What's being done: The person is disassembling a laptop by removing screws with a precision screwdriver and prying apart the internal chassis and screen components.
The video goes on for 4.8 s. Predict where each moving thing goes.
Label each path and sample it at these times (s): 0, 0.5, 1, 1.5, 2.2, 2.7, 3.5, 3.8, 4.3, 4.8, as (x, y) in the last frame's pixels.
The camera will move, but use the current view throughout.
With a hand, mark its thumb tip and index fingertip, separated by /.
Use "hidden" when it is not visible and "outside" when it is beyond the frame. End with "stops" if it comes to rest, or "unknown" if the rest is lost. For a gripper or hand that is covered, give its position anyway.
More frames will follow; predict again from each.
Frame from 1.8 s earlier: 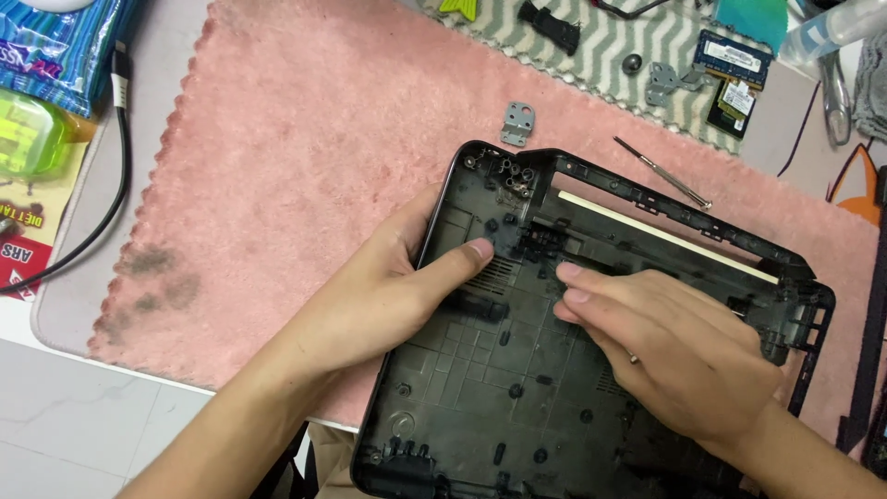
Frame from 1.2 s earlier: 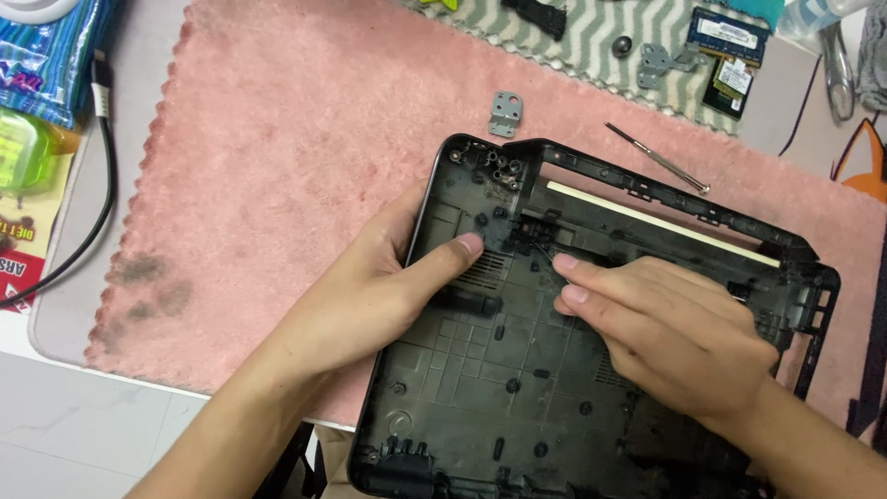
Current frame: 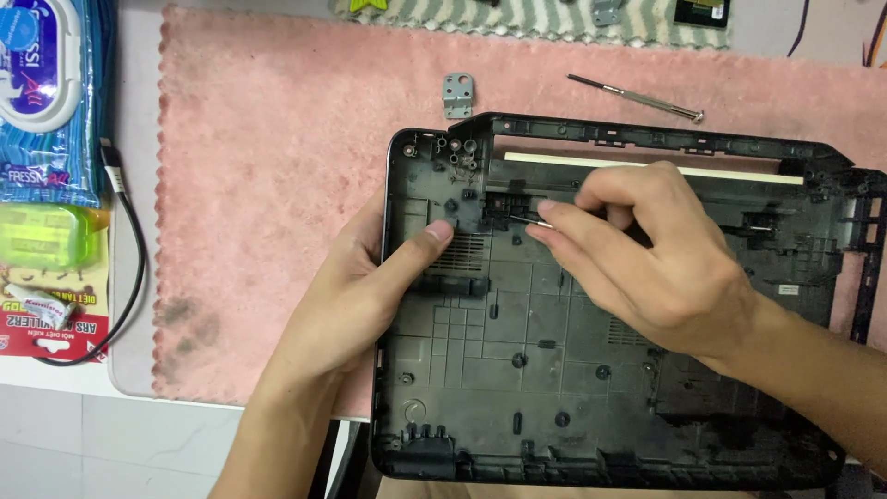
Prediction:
black laptop bottom case: (621, 308) (623, 311) (626, 319) (604, 316) (609, 320) (577, 304) (561, 300) (568, 301) (581, 303) (590, 308)
silver precision screwdriver: (552, 226) (551, 229) (557, 224) (575, 228) outside outside (825, 236) (802, 245) (772, 249) (791, 248)
left hand: (444, 223)/(461, 195) (444, 226)/(460, 195) (442, 223)/(457, 196) (426, 218)/(450, 193) (451, 226)/(466, 204) (414, 217)/(417, 196) (391, 215)/(398, 201) (395, 215)/(403, 204) (411, 216)/(423, 205) (425, 226)/(434, 213)
right hand: (539, 224)/(547, 190) (529, 231)/(553, 219) (535, 232)/(564, 226) (547, 239)/(569, 222) outside outside (832, 229)/(846, 214) (802, 235)/(809, 224) (791, 233)/(784, 233) (829, 236)/(801, 237)

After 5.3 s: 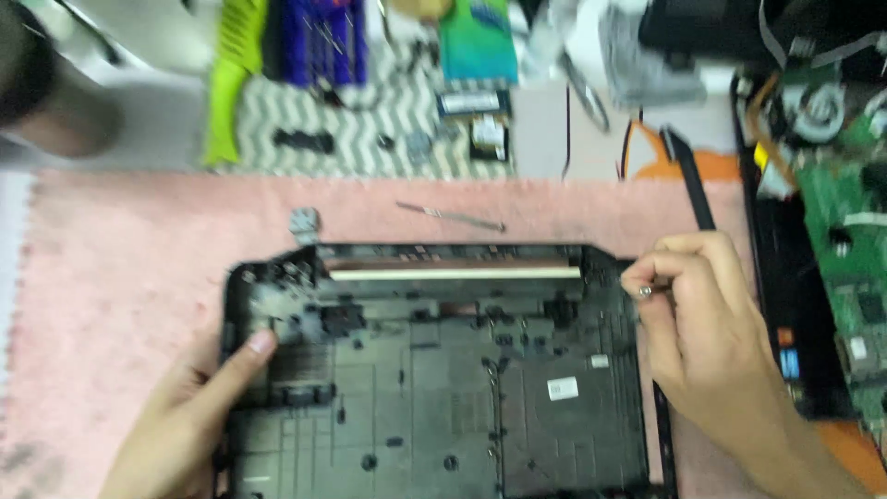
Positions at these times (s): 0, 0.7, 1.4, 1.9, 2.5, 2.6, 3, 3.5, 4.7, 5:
black laptop bottom case: (443, 402) (387, 414) (385, 419) (387, 426) (396, 416) (412, 409) (432, 390) (419, 389) stops
silver precision screwdriver: (643, 291) (372, 23) hidden hidden (494, 96) (575, 150) (653, 316) (632, 302) (631, 310) (642, 311)
left hand: (265, 329)/(289, 310) (219, 342)/(271, 313) (219, 345)/(276, 312) (216, 348)/(273, 310) (236, 343)/(288, 307) (249, 342)/(294, 303) (263, 334)/(288, 319) (243, 335)/(264, 315) (242, 337)/(256, 322) (241, 338)/(258, 322)
right hand: (641, 279)/(633, 269) (361, 35)/(381, 47) (390, 99)/(378, 62) (341, 93)/(357, 91) (470, 127)/(460, 98) (552, 170)/(535, 161) (650, 302)/(628, 324) (636, 293)/(614, 295) (627, 302)/(610, 308) (654, 301)/(630, 306)

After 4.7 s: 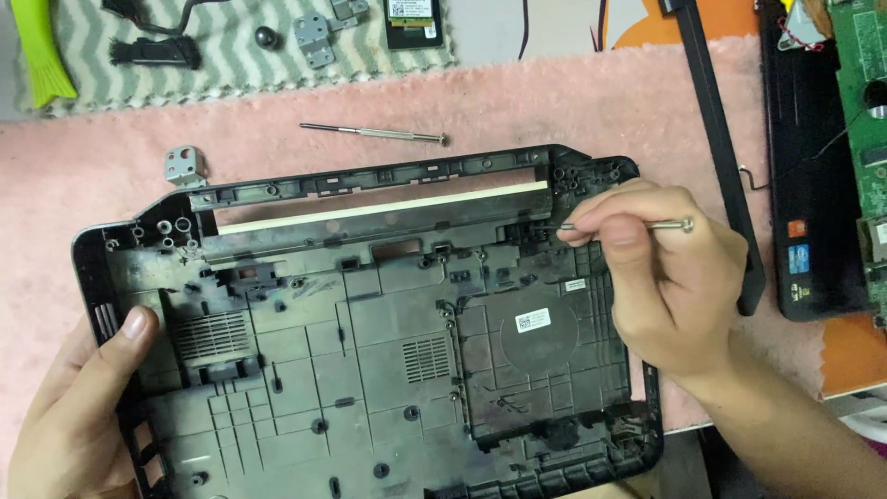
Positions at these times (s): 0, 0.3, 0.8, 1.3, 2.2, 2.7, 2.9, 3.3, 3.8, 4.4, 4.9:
black laptop bottom case: (381, 335) (383, 333) (384, 335) (385, 331) (377, 341) (385, 345) (384, 345) (384, 361) (367, 440) outside outside
silver precision screwdriver: (610, 227) (624, 227) (626, 230) (623, 235) (529, 300) (535, 311) (554, 294) (751, 261) (604, 249) outside (526, 269)
black plastic latch piece: (528, 233) (528, 233) (528, 233) (528, 233) (528, 233) (531, 236) (530, 233) (530, 233) (585, 198) outside (475, 258)
left hand: (142, 315)/(169, 291) (142, 316)/(172, 291) (139, 319)/(172, 296) (139, 315)/(173, 287) (143, 313)/(176, 294) (145, 314)/(185, 293) (145, 310)/(183, 289) (142, 309)/(180, 291) (132, 317)/(177, 277) outside/(134, 351) (99, 484)/(119, 391)
right hand: (605, 218)/(584, 227) (640, 213)/(610, 222) (642, 212)/(606, 227) (620, 226)/(595, 230) (507, 327)/(515, 313) (508, 318)/(528, 325) (523, 316)/(541, 313) (753, 248)/(686, 258) (607, 248)/(585, 211) outside (503, 261)/(471, 228)

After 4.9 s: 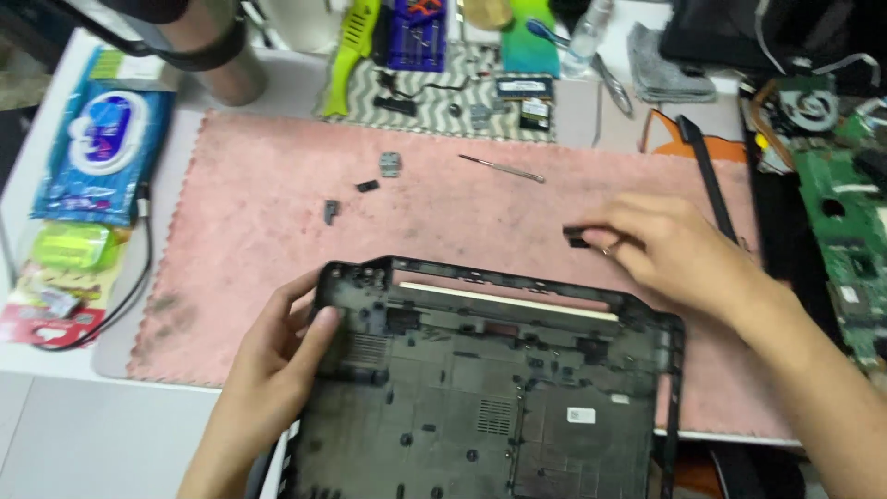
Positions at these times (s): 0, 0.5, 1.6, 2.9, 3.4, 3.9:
black laptop bottom case: (485, 395) (453, 385) stops
silver precision screwdriver: (607, 249) (586, 242) hidden hidden hidden (715, 300)
gray metal hinge bracket: (389, 164) (389, 164) (385, 172) (475, 103) stops
small flat black plastic piece: (367, 186) (367, 186) (337, 160) hidden hidden hidden
black plastic latch piece: (577, 236) (572, 229) (397, 102) hidden hidden hidden
left hand: (323, 314)/(333, 275) (340, 207)/(334, 173) (333, 149)/(340, 144) unknown
right hand: (593, 242)/(574, 221) (581, 247)/(569, 223) (376, 188)/(368, 158) unknown

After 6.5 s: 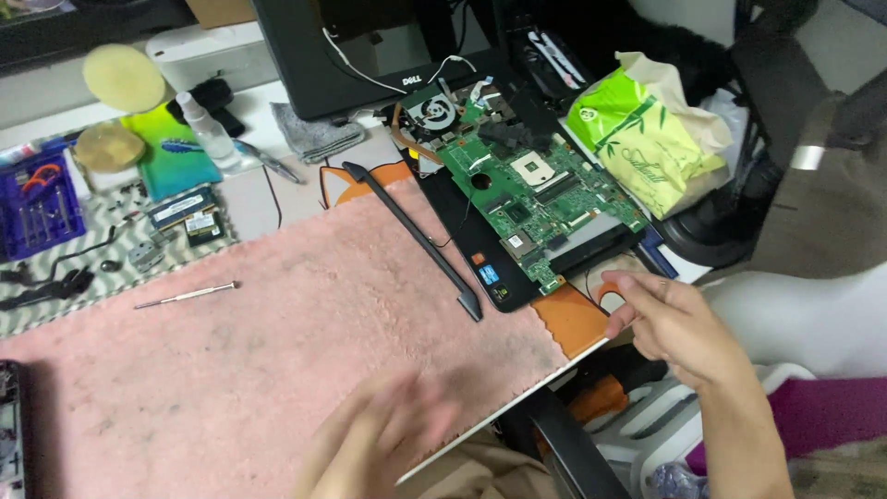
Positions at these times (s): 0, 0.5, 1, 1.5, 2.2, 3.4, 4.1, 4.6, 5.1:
silver precision screwdriver: hidden (644, 285) (643, 277) (647, 274) (645, 259) hidden hidden (493, 249) (482, 258)
green laptop motherboard: (534, 187) (534, 187) (540, 175) (545, 173) (535, 153) (491, 163) (392, 200) (236, 260) (236, 260)
black laptop palmrest panel: (520, 215) (520, 215) (532, 207) (537, 206) (547, 203) hidden hidden (351, 346) (295, 373)
left hand: (399, 383)/(415, 367) (515, 230)/(523, 239) (545, 201)/(503, 215) (542, 190)/(522, 202) (530, 185)/(480, 189) (470, 219)/(426, 204) (468, 206)/(462, 199) outside outside
right hand: (621, 283)/(601, 289) (606, 273)/(585, 282) (589, 262)/(630, 289) (586, 261)/(635, 290) (589, 246)/(625, 278) unknown

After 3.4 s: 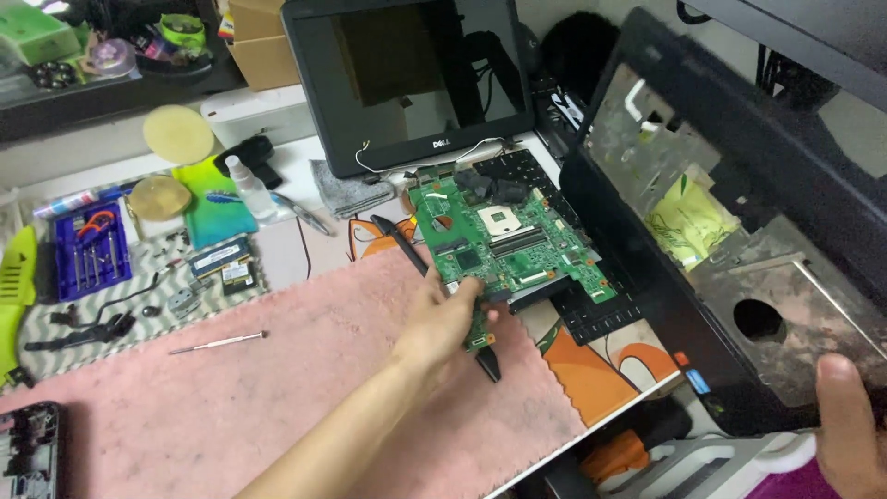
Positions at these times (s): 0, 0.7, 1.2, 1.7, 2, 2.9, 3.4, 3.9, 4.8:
silver precision screwdriver: hidden hidden (502, 315) (491, 328) (490, 350) (489, 409) (407, 429) (387, 410) hidden
green laptop motherboard: (502, 238) (403, 291) (254, 370) stops
black laptop palmrest panel: hidden hidden (359, 399) (302, 433) (301, 400) (302, 467) stops
left hand: (481, 285)/(439, 263) (478, 278)/(473, 262) outside outside outside outside outside outside outside

